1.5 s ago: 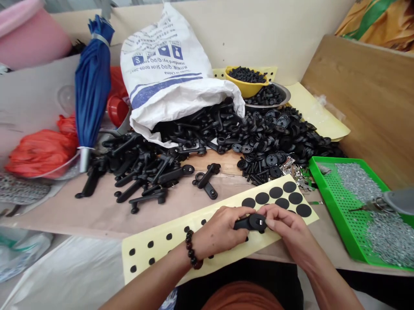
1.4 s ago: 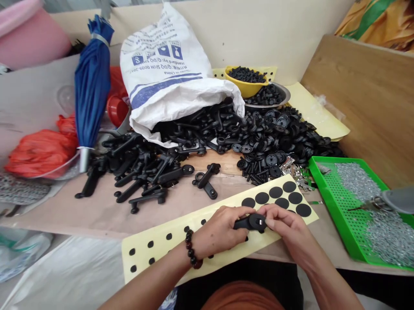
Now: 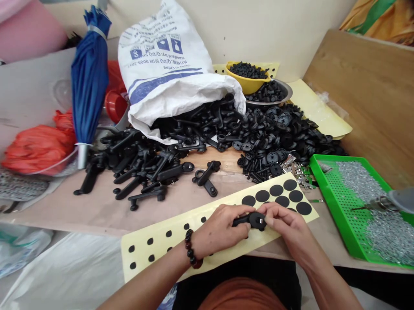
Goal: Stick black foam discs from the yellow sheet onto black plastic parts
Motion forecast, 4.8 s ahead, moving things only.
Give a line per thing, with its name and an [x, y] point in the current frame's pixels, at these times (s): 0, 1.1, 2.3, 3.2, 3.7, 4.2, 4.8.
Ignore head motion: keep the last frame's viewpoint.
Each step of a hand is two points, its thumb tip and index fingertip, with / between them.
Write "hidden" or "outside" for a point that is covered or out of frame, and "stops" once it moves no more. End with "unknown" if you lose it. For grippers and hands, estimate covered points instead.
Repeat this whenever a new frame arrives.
yellow backing sheet: [217, 232] [217, 232] [217, 232] [217, 232] [231, 237] [223, 239] [223, 238]
black plastic crank handle: [248, 220] [250, 225] [237, 237] [215, 253] hidden hidden hidden
black foam disc: [257, 220] [255, 226] [234, 224] hidden hidden hidden hidden
black foam disc: [248, 201] [248, 201] [248, 201] [248, 201] [248, 201] [250, 212] [250, 211]
left hand: [245, 228]/[261, 218] [252, 225]/[256, 216] [235, 222]/[239, 212] [213, 227]/[215, 234] [178, 250]/[183, 237] [251, 231]/[250, 219] [251, 231]/[251, 218]
right hand: [266, 218]/[270, 226] [261, 227]/[266, 234] [239, 244]/[234, 212] [237, 251]/[229, 214] [256, 212]/[252, 207] [261, 211]/[256, 210] [259, 211]/[258, 216]

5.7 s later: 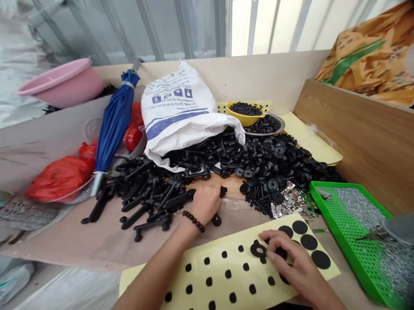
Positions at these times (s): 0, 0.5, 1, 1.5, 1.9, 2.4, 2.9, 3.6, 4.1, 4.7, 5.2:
yellow backing sheet: [232, 269] [232, 269] [232, 269] [232, 269] [232, 269] [232, 269] [232, 269] [211, 292] [211, 286] [221, 274] [232, 259]
black plastic crank handle: [221, 191] [250, 242] [252, 247] [250, 251] [251, 252] [248, 252] [245, 252] outside hidden hidden hidden
black foam disc: [259, 250] [267, 246] [261, 251] [258, 255] [258, 255] [257, 255] [250, 255] outside hidden hidden hidden
black plastic crank handle: [215, 219] [215, 219] [215, 219] [215, 219] [215, 219] [215, 219] [215, 219] [215, 219] [215, 219] [214, 211] [221, 208]
left hand: [217, 197]/[222, 190] [246, 259]/[261, 234] [248, 257]/[263, 240] [251, 254]/[263, 250] [253, 256]/[263, 256] [255, 257]/[261, 251] [250, 250]/[253, 248] outside/[135, 282] [68, 289]/[65, 277] [211, 218]/[222, 212] [224, 206]/[228, 208]
right hand: [271, 251]/[274, 260] [276, 246]/[282, 256] [270, 251]/[277, 260] [268, 254]/[275, 262] [267, 255]/[275, 263] [265, 255]/[272, 263] [271, 242]/[261, 240] [245, 269]/[241, 257] [243, 264]/[239, 250] [280, 245]/[275, 243] [276, 241]/[274, 236]

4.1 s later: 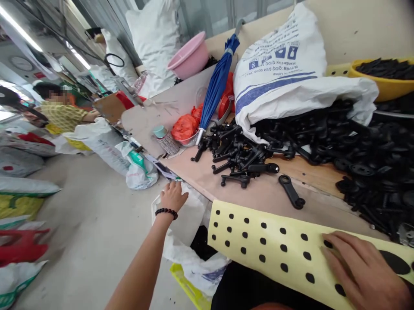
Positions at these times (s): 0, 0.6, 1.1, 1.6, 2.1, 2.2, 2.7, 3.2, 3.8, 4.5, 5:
yellow backing sheet: [303, 250] [328, 247] [360, 245] stops
black plastic crank handle: [292, 191] [295, 191] [313, 190] hidden hidden hidden hidden hidden hidden hidden hidden
black plastic crank handle: hidden hidden hidden hidden hidden hidden hidden [288, 164] [288, 164] [316, 167] [363, 168]
black foam disc: [395, 263] [395, 263] [395, 263] [395, 263] [395, 263] [395, 263] [395, 263] [384, 255] [386, 257] [385, 264] outside
black plastic crank handle: [263, 169] [263, 169] [263, 169] [266, 166] [267, 165] [272, 170] [294, 180] [289, 183] stops
left hand: [184, 191]/[182, 185] [290, 195]/[303, 195] [322, 189]/[323, 193] [275, 165]/[273, 152] [263, 169]/[270, 157] [267, 173]/[277, 162] [300, 188]/[316, 180] [364, 256]/[375, 258] [365, 260]/[377, 259] [317, 174]/[322, 173] [377, 161]/[373, 152]
right hand: [325, 255]/[320, 240] [409, 275]/[393, 266] [391, 266]/[385, 257] [389, 269]/[390, 256] unknown

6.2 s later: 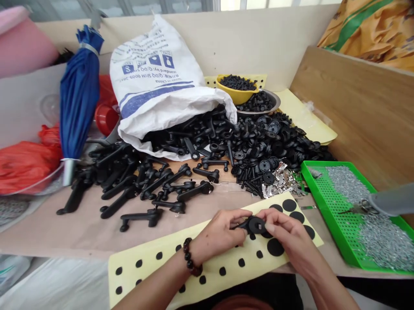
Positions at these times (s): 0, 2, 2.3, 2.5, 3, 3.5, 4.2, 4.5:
yellow backing sheet: [217, 252] [217, 252] [217, 256] [221, 257] [208, 261] [206, 265] [215, 254] [215, 254]
black plastic crank handle: [246, 225] [153, 288] hidden hidden hidden hidden hidden hidden
black foam disc: [257, 226] [168, 289] hidden hidden hidden hidden hidden hidden
black plastic crank handle: [207, 174] [207, 174] [207, 174] [207, 174] [207, 174] [207, 174] [213, 177] [217, 169]
black foam disc: [267, 232] [267, 232] [267, 232] [267, 232] [267, 232] [266, 234] [270, 239] [271, 242]
left hand: [244, 239]/[257, 218] [183, 282]/[189, 263] unknown
right hand: [266, 225]/[272, 232] [250, 248]/[240, 242] [278, 232]/[274, 228] [276, 236]/[274, 231] [273, 233]/[275, 232] [275, 231]/[276, 237] unknown

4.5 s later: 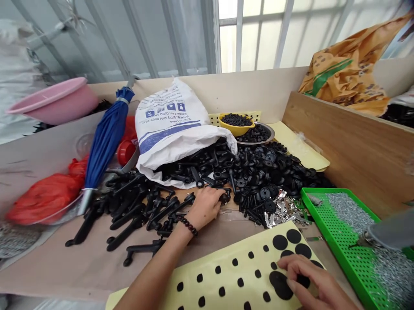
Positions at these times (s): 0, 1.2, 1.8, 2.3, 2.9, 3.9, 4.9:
yellow backing sheet: [223, 277] [223, 277] [223, 277] [223, 277] [223, 277] [223, 277] [219, 296]
black plastic crank handle: [221, 196] [256, 263] [256, 264] [256, 263] [253, 265] [248, 266] hidden
black foam disc: [278, 279] [267, 261] [267, 263] [267, 263] [263, 264] [255, 267] hidden
left hand: [217, 200]/[225, 193] [252, 273]/[271, 257] [253, 275]/[271, 267] [259, 265]/[270, 264] [257, 270]/[263, 254] [252, 266]/[255, 259] outside
right hand: [289, 281]/[296, 294] [276, 260]/[283, 270] [276, 263]/[281, 273] [276, 264]/[282, 274] [272, 262]/[275, 272] [269, 257]/[262, 246] [282, 302]/[282, 288]

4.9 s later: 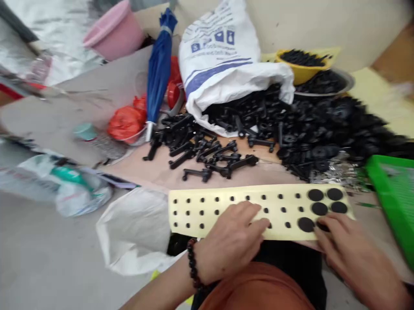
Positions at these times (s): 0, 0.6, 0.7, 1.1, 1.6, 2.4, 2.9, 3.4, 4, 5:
yellow backing sheet: [259, 212] [243, 207] [244, 206] [244, 203] [252, 198] stops
black plastic crank handle: [243, 164] [243, 164] [243, 164] [243, 164] [251, 160] [285, 190] [286, 193] [286, 193] [287, 192] [275, 193]
black foam disc: [306, 224] [306, 224] [306, 224] [297, 219] [300, 222] [307, 198] [299, 198] [298, 198] [297, 198] [287, 195]
left hand: [259, 233]/[266, 224] [298, 234]/[300, 224] [297, 233]/[301, 223] [295, 234]/[297, 228] [249, 161]/[253, 161] [281, 194]/[295, 187] [281, 197]/[298, 196] [283, 197]/[299, 198] [294, 192]/[299, 197] [283, 193]/[288, 189]
right hand: [315, 233]/[314, 227] [315, 223]/[310, 223] [315, 222]/[310, 221] [309, 223]/[312, 234] [317, 223]/[316, 231] [323, 198]/[324, 207] [313, 198]/[316, 206] [311, 198]/[314, 207] [309, 198]/[313, 206] [320, 189]/[306, 190]

